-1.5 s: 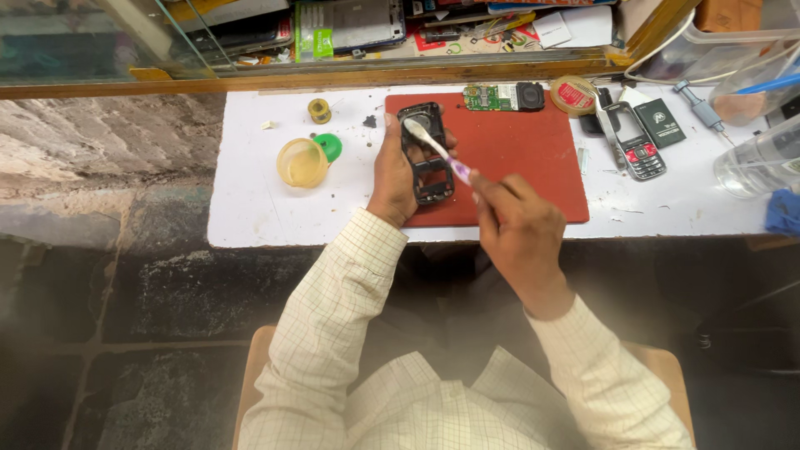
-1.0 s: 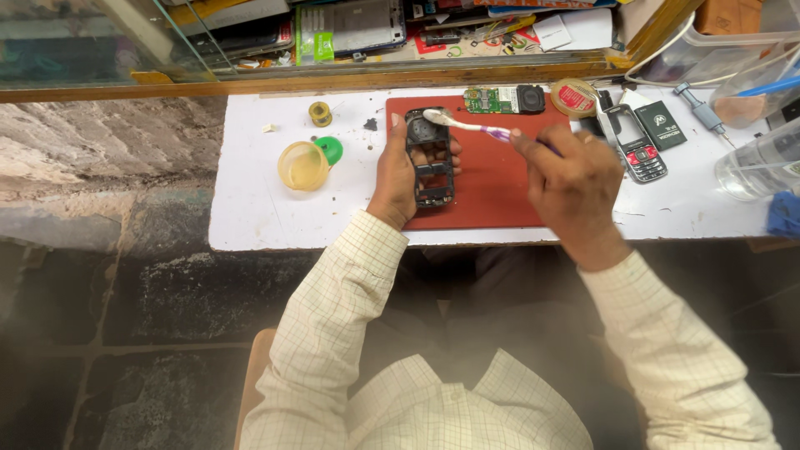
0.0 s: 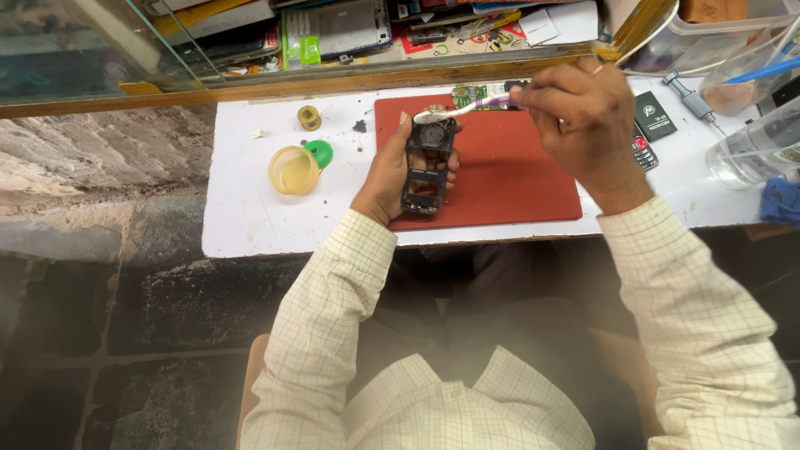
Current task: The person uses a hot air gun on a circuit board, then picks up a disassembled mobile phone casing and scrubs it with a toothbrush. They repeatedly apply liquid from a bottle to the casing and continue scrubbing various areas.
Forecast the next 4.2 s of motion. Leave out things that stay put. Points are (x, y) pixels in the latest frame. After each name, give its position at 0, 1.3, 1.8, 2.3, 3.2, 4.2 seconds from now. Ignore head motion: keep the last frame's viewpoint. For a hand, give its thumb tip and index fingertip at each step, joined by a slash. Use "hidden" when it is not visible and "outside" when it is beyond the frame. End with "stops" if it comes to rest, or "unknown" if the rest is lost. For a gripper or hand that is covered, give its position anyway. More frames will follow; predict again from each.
black phone casing: (429, 164) (418, 160) (420, 158) (420, 157) (419, 156) (424, 109)
white and purple toothbrush: (495, 100) (664, 164) (651, 167) (601, 174) stops
clear spray bottle with green and white label: (760, 148) (760, 148) (760, 148) (760, 148) outside (489, 167)
left hand: (402, 112)/(458, 129) (378, 121)/(432, 127) (384, 117)/(437, 120) (382, 119)/(434, 120) (381, 115)/(433, 116) (377, 79)/(431, 65)
right hand: (527, 94)/(523, 104) (655, 172)/(680, 132) (629, 173)/(646, 149) outside outside (468, 105)/(480, 45)

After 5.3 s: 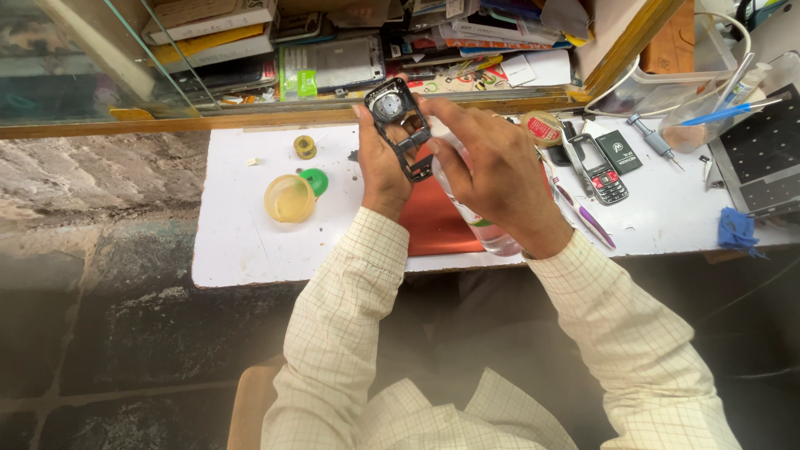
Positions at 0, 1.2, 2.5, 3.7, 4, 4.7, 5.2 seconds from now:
black phone casing: (402, 130) (423, 141) (430, 158) (424, 159) (425, 158) (437, 159) (442, 170)
white and purple toothbrush: (576, 207) (576, 207) (569, 191) (490, 219) (470, 232) (475, 171) (486, 158)
clear spray bottle with green and white label: (472, 204) (490, 213) (736, 168) stops
left hand: (353, 105)/(402, 78) (382, 109)/(429, 99) (392, 114)/(438, 118) (371, 125)/(427, 119) (372, 123)/(429, 117) (388, 120)/(443, 123) (405, 119)/(460, 132)
right hand: (433, 143)/(428, 102) (457, 140)/(459, 105) (558, 209)/(569, 190) (493, 255)/(487, 218) (485, 265)/(481, 221) (478, 208)/(473, 170) (506, 187)/(486, 163)

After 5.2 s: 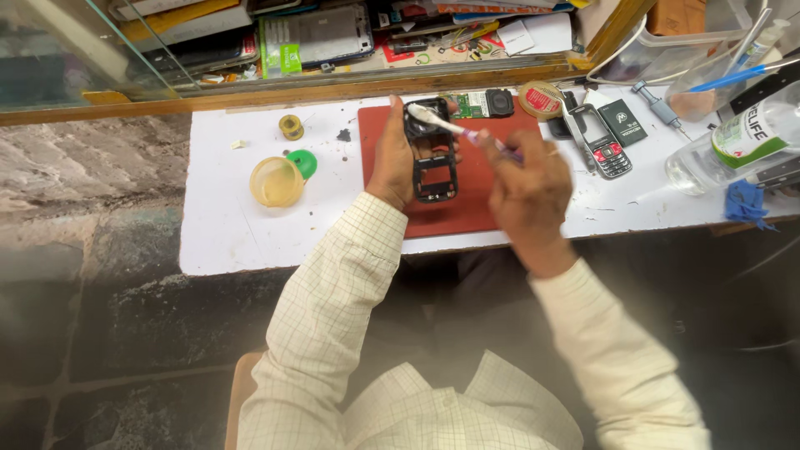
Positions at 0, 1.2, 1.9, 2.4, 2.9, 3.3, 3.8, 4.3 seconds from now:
white and purple toothbrush: (472, 135) (465, 148) (445, 193) (475, 147) (495, 121) (496, 133) (478, 185) (420, 183)
right hand: (498, 165)/(475, 140) (485, 182)/(472, 146) (467, 220)/(452, 191) (492, 169)/(481, 148) (514, 134)/(507, 129) (516, 151)/(508, 140) (491, 210)/(482, 196) (425, 209)/(425, 186)

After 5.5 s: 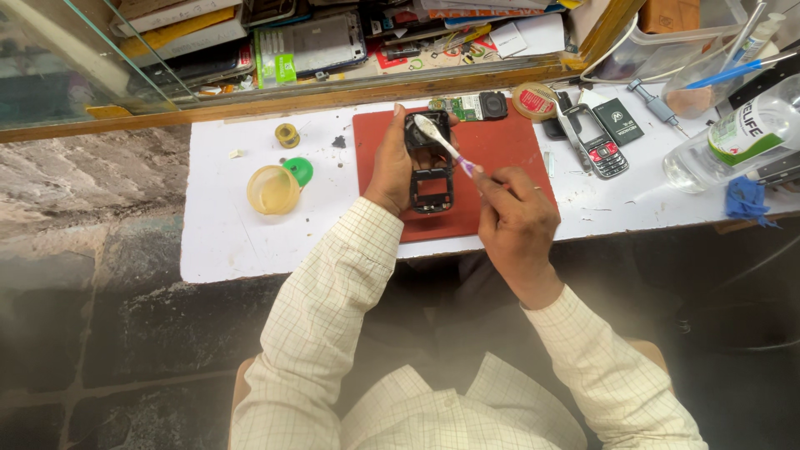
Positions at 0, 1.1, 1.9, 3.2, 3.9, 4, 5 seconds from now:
black phone casing: (430, 161) (430, 162) (432, 161) (411, 149) (401, 147) (401, 146) (205, 190)
white and purple toothbrush: (468, 165) (498, 146) (495, 157) (461, 196) (444, 239) (445, 239) (467, 257)
left hand: (394, 105)/(451, 122) (398, 107)/(450, 124) (393, 105)/(451, 120) (365, 106)/(420, 106) (353, 109)/(403, 103) (351, 110)/(400, 103) (91, 188)/(165, 137)
right hand: (488, 189)/(477, 169) (531, 166)/(509, 151) (521, 181)/(503, 164) (472, 223)/(467, 199) (456, 271)/(449, 242) (453, 271)/(446, 245) (474, 283)/(465, 269)

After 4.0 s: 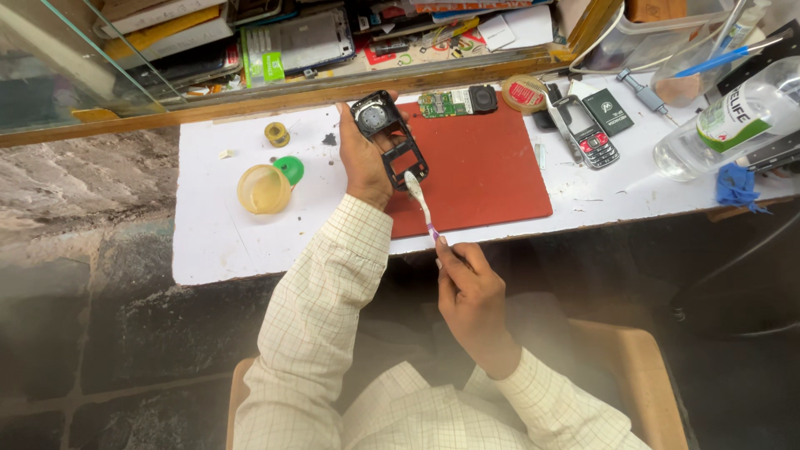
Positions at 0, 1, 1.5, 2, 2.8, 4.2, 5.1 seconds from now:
black phone casing: (389, 140) (186, 190) (248, 194) (254, 199) (279, 166) (409, 143) (410, 149)
white and purple toothbrush: (434, 233) (457, 250) (475, 185) (396, 246) (498, 207) hidden (466, 130)
left hand: (337, 105)/(386, 96) (66, 191)/(141, 137) (148, 186)/(218, 141) (149, 187)/(231, 144) (188, 141)/(269, 112) (371, 91)/(429, 101) (375, 91)/(429, 101)
right hand: (443, 265)/(435, 239) (464, 276)/(455, 262) (472, 223)/(463, 210) (414, 247)/(405, 237) (508, 247)/(503, 231) (553, 312)/(546, 281) (485, 139)/(485, 129)

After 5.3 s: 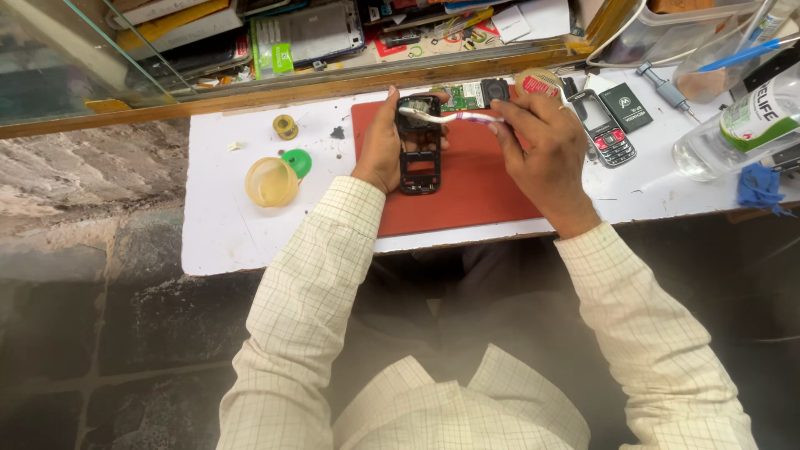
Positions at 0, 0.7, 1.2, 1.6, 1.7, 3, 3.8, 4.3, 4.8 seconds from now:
white and purple toothbrush: (472, 116) (500, 116) (483, 113) (488, 113) (499, 115) (505, 152) (427, 155) (511, 144) (521, 156)
left hand: (390, 86)/(445, 99) (397, 85)/(448, 104) (397, 84)/(452, 104) (399, 85)/(452, 105) (400, 85)/(452, 104) (412, 86)/(421, 101) (364, 88)/(431, 81) (376, 89)/(431, 78) (382, 85)/(431, 74)
right hand: (495, 126)/(499, 111) (524, 126)/(532, 116) (500, 120)/(505, 108) (507, 119)/(514, 111) (520, 122)/(529, 114) (520, 171)/(512, 155) (457, 193)/(441, 147) (524, 168)/(524, 146) (769, 92)/outside

